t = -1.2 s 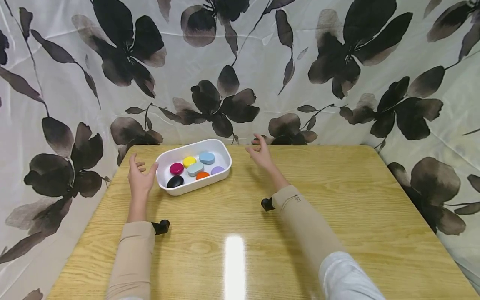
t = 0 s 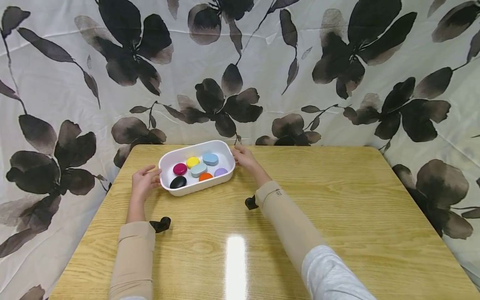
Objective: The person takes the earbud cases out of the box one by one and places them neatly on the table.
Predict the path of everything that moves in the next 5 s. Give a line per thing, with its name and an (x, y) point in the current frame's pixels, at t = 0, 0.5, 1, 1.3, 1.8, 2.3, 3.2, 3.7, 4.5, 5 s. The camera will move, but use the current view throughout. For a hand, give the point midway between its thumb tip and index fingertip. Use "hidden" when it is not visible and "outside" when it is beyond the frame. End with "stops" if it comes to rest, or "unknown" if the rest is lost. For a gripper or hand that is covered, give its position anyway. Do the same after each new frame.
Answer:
white plastic box: (197, 168) (200, 174) (202, 180) (204, 184) (208, 194) (210, 202) (213, 213) (215, 215) stops
light blue earbud case: (211, 158) (214, 165) (218, 172) (221, 177) (227, 187) (230, 195) (235, 204) (235, 206) stops
pale green earbud case: (199, 170) (201, 176) (204, 182) (206, 187) (211, 196) (212, 204) (216, 214) (217, 216) stops
orange earbud case: (205, 178) (208, 185) (209, 192) (211, 198) (214, 209) (215, 219) (219, 232) (220, 233) (222, 237) (222, 237)
lavender earbud case: (221, 172) (224, 180) (226, 189) (228, 197) (233, 209) (234, 220) (239, 232) (240, 234) (242, 237) (242, 237)
black oval earbud case: (178, 182) (179, 188) (180, 193) (181, 198) (185, 205) (185, 212) (187, 224) (188, 225) (189, 230) (189, 230)
left hand: (162, 167) (167, 172) (170, 176) (172, 179) (177, 185) (178, 191) (179, 202) (180, 203) (181, 208) (181, 209)
right hand: (238, 148) (241, 154) (242, 164) (245, 170) (252, 183) (255, 193) (261, 202) (261, 204) (234, 204) (233, 209)

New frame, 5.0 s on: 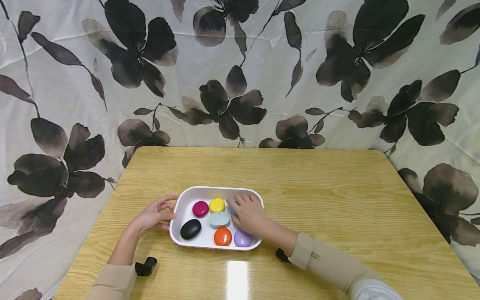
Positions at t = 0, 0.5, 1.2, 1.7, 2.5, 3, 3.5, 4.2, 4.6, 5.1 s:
light blue earbud case: (234, 208) (234, 207) (236, 199) (262, 182) (277, 177) (276, 174) stops
right hand: (234, 209) (236, 210) (237, 200) (263, 180) (281, 175) (280, 170) (273, 165) (223, 203) (217, 218) (216, 219)

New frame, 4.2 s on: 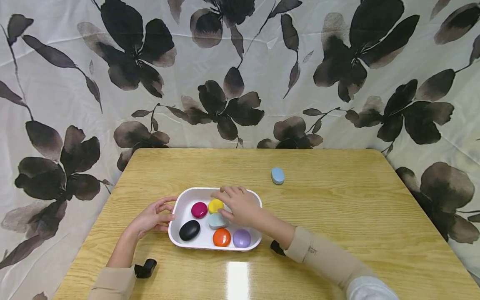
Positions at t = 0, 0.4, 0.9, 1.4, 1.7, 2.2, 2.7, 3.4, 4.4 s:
pale green earbud case: (217, 220) (217, 220) (210, 216) (211, 217) (217, 204) (259, 167) (292, 167) hidden (294, 174)
right hand: (220, 204) (214, 218) (213, 219) (214, 219) (221, 204) (262, 165) (296, 163) (296, 169) (240, 178)

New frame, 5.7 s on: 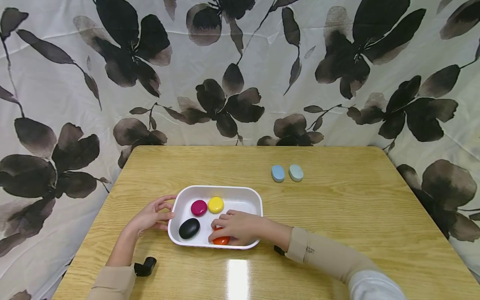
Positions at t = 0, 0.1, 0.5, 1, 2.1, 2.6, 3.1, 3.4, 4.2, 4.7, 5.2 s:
orange earbud case: (221, 238) (221, 238) (220, 235) (239, 200) (315, 171) stops
right hand: (222, 242) (222, 243) (222, 240) (241, 205) (318, 170) (318, 172) (316, 168) (298, 164) (243, 224) (240, 240) (243, 238)

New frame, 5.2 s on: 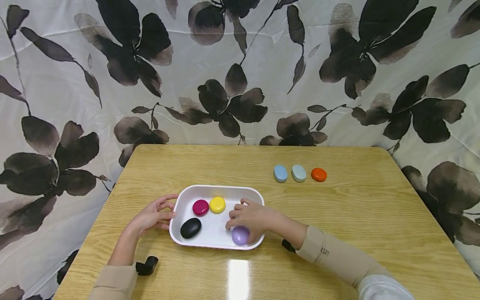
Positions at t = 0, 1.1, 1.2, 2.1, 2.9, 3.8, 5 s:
lavender earbud case: (241, 235) (253, 197) (259, 193) (278, 192) stops
right hand: (242, 238) (256, 201) (262, 196) (282, 191) (282, 192) (220, 215) (196, 237)

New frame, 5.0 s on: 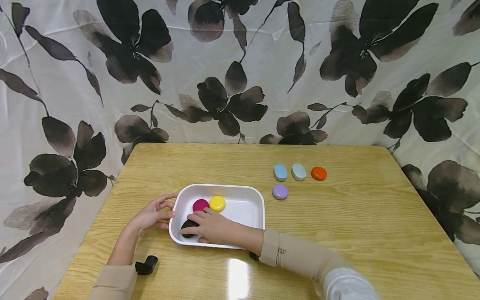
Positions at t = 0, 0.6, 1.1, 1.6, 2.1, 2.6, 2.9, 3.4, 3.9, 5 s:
black oval earbud case: (190, 228) (200, 230) (223, 196) (275, 177) (297, 180) (298, 186) (299, 188) (299, 187) (303, 191) (303, 191)
right hand: (194, 237) (202, 236) (224, 201) (275, 175) (300, 177) (303, 185) (303, 186) (303, 184) (274, 173) (218, 215)

